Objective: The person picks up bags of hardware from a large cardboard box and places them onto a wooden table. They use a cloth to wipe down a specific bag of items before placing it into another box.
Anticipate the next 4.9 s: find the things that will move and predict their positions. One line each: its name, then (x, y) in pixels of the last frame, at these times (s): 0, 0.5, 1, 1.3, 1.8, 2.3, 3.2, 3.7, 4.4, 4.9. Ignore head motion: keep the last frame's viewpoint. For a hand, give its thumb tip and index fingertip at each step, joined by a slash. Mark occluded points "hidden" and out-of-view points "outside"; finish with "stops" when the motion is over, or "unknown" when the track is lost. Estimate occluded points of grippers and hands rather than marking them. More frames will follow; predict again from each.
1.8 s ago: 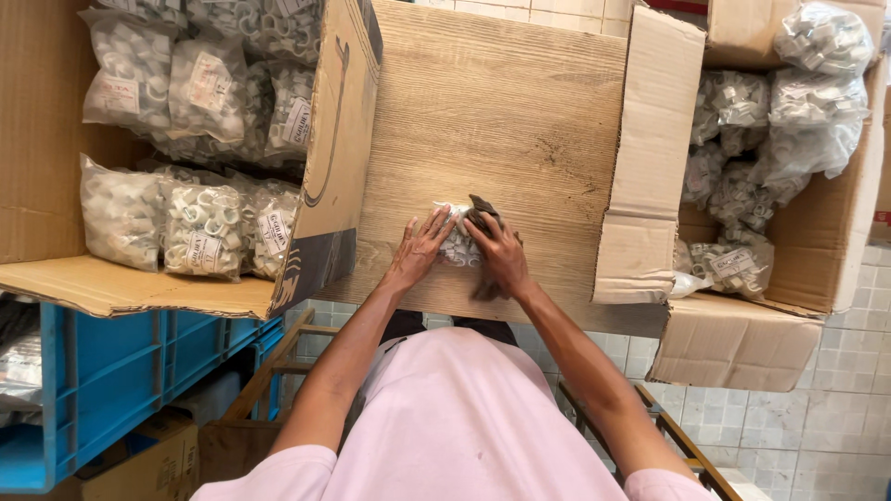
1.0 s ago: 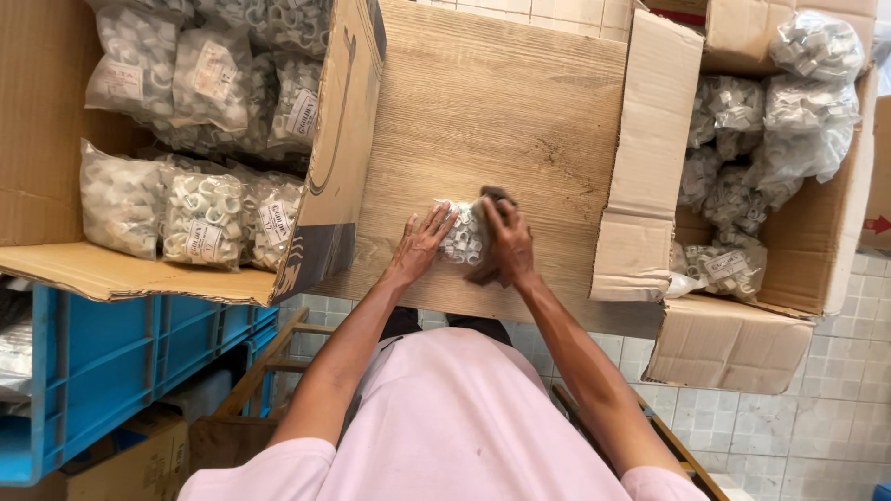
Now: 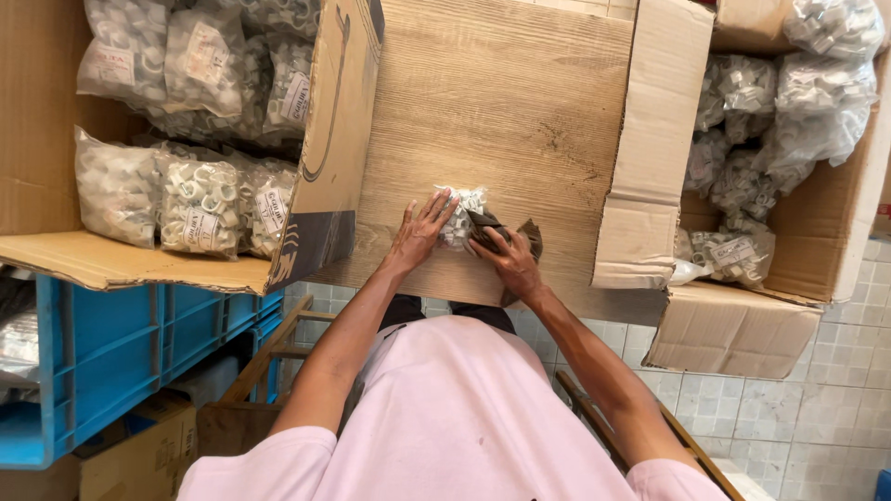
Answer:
brown wiping cloth: (504, 239) (492, 217) (509, 214) (497, 215) (499, 214) (507, 206) (502, 213) (496, 214) (509, 203) (485, 204)
left hand: (441, 247)/(456, 201) (438, 247)/(458, 202) (442, 222)/(465, 205) (465, 245)/(464, 200) (453, 242)/(467, 209) (453, 239)/(470, 209) (473, 246)/(460, 202) (461, 246)/(463, 198) (455, 243)/(464, 201) (453, 240)/(464, 205)
right hand: (488, 252)/(470, 244) (487, 222)/(468, 213) (515, 214)/(497, 198) (504, 219)/(483, 201) (506, 223)/(484, 202) (517, 200)/(499, 186) (503, 219)/(490, 197) (493, 225)/(470, 210) (516, 215)/(499, 192) (479, 215)/(471, 202)

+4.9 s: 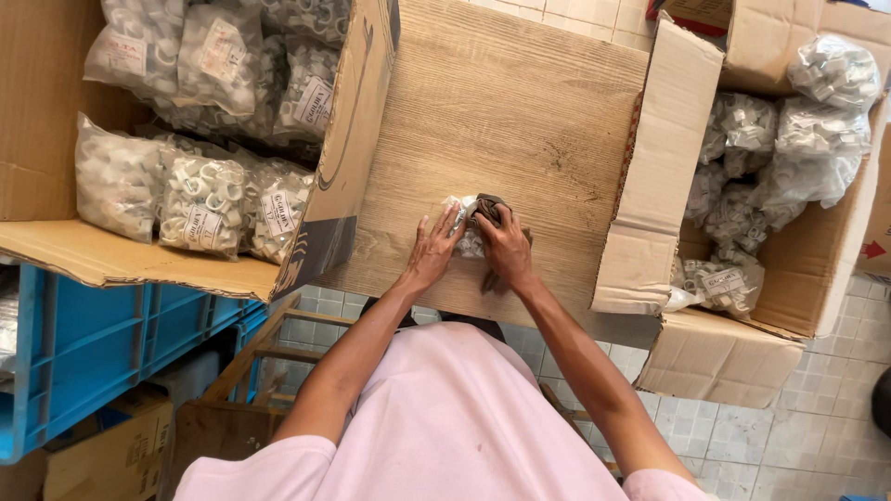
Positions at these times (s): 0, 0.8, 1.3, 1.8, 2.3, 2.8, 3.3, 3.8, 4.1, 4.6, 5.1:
brown wiping cloth: (491, 223) (497, 202) (475, 203) (492, 221) (544, 251) stops
clear bag of white clips: (468, 225) (468, 225) (466, 230) (463, 227) (474, 229) (467, 235) (520, 260) (492, 270) (404, 240) (240, 164) (280, 215)
left hand: (452, 252)/(467, 219) (447, 248)/(469, 223) (447, 252)/(465, 238) (445, 250)/(465, 234) (455, 260)/(461, 231) (461, 268)/(476, 236) (511, 288)/(518, 265) (480, 297)/(515, 290) (378, 273)/(403, 270) (229, 193)/(251, 156) (224, 259)/(288, 217)
right hand: (482, 230)/(475, 217) (487, 191)/(479, 189) (456, 199)/(447, 206) (482, 230)/(473, 220) (518, 237)/(522, 217) (467, 256)/(472, 250) (511, 246)/(492, 237) (502, 268)/(491, 239) (455, 232)/(432, 200) (275, 162)/(283, 122) (332, 202)/(333, 200)

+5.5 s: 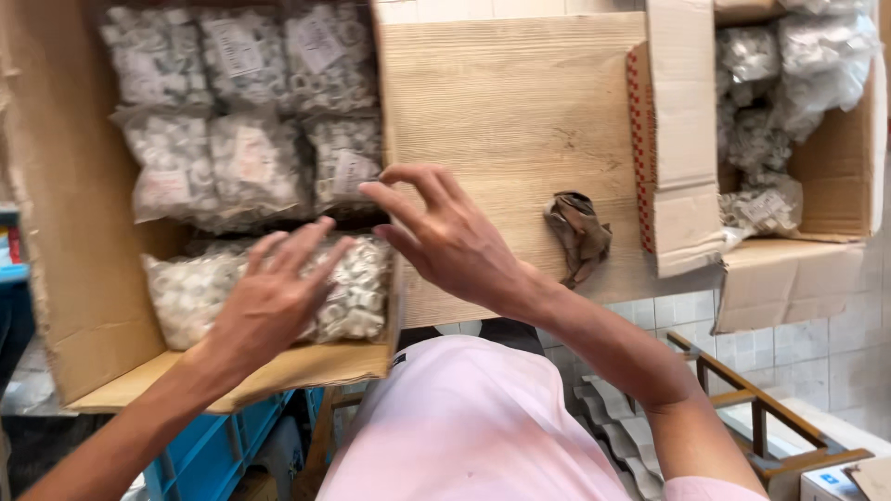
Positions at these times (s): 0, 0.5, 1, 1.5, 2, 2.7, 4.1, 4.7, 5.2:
brown wiping cloth: (578, 234) (578, 234) (578, 234) (578, 234) (578, 234) (578, 234) (538, 235) (540, 230) (533, 236)
clear bag of white clips: (824, 45) (824, 45) (824, 45) (816, 59) (777, 102) (724, 197) (500, 244) stops
left hand: (333, 286)/(351, 245) (560, 280)/(567, 248) (706, 218)/(739, 192) (800, 91)/(834, 57) (783, 103)/(847, 71) (763, 207)/(792, 193) (512, 269)/(507, 235) (511, 270)/(507, 238) (503, 274)/(509, 249)
right hand: (381, 229)/(364, 189) (596, 259)/(590, 231) (747, 244)/(744, 222) (876, 77)/outside (836, 111)/(818, 111) (753, 200)/(745, 182) (548, 236)/(530, 217) (543, 236)/(526, 219) (515, 239)/(509, 230)

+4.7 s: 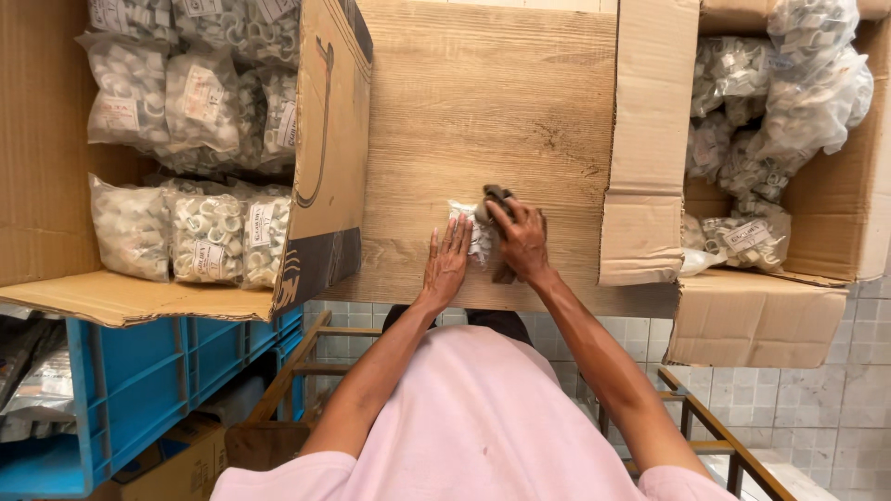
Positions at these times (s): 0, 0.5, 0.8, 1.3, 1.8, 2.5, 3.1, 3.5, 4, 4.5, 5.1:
brown wiping cloth: (503, 218) (493, 223) (493, 214) (482, 214) (475, 216) (506, 227) (521, 250) (518, 247) (528, 250) (521, 250) (497, 224)
right hand: (505, 226)/(488, 204) (474, 223)/(469, 213) (478, 205)/(478, 194) (458, 204)/(446, 192) (462, 216)/(455, 209) (490, 228)/(479, 212) (501, 259)/(491, 245) (495, 267)/(485, 255) (505, 265)/(498, 259) (503, 256)/(492, 249) (483, 224)/(471, 211)

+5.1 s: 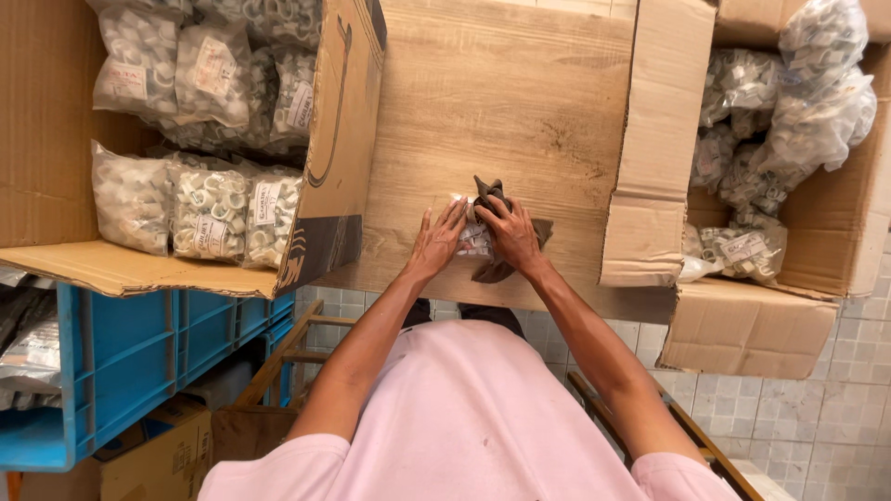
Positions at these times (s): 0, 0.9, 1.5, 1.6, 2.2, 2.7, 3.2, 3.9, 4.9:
brown wiping cloth: (501, 223) (510, 221) (519, 222) (517, 234) (509, 230) (509, 228) (509, 237) (511, 224) (533, 238)
left hand: (468, 247)/(471, 207) (468, 252)/(472, 206) (467, 236)/(471, 209) (477, 246)/(462, 213) (471, 244)/(456, 210) (472, 250)/(459, 215) (452, 247)/(469, 224) (450, 243)/(472, 225) (475, 251)/(459, 207)
right hand: (487, 222)/(476, 209) (486, 215)/(477, 204) (500, 217)/(490, 206) (494, 236)/(484, 224) (492, 217)/(488, 206) (488, 222)/(481, 212) (484, 231)/(477, 223) (486, 217)/(480, 206) (516, 222)/(510, 210)

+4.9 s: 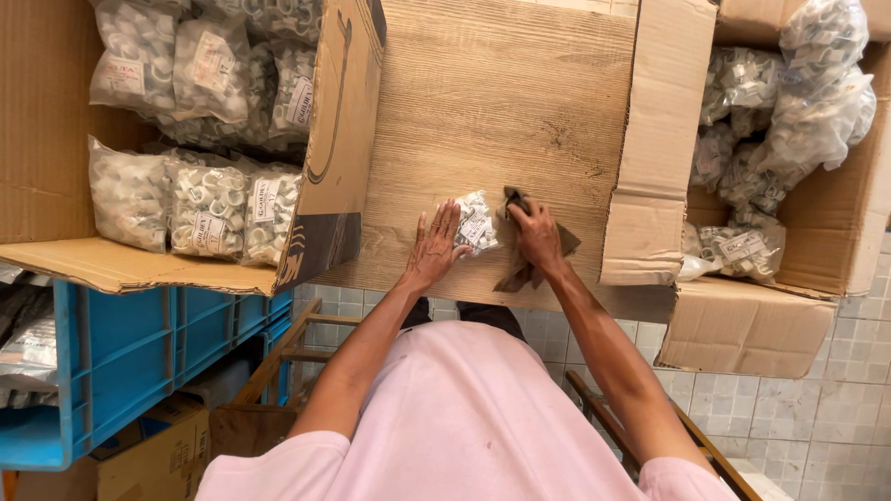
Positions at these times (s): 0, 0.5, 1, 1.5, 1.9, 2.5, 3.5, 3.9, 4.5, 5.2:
brown wiping cloth: (532, 237) (524, 223) (511, 227) (508, 230) (513, 228) (512, 211) (501, 205) (517, 220) (507, 229) (537, 247)
left hand: (473, 250)/(458, 206) (469, 251)/(463, 207) (466, 251)/(466, 206) (466, 251)/(467, 206) (465, 252)/(466, 206) (464, 252)/(478, 223) (462, 250)/(477, 223) (465, 251)/(467, 204) stops
right hand: (514, 221)/(509, 209) (501, 216)/(494, 204) (489, 224)/(480, 213) (486, 221)/(479, 210) (492, 208)/(493, 200) (491, 202)/(483, 191) (474, 189)/(472, 180) (495, 202)/(496, 185) (475, 229)/(468, 217) (505, 246)/(499, 234)

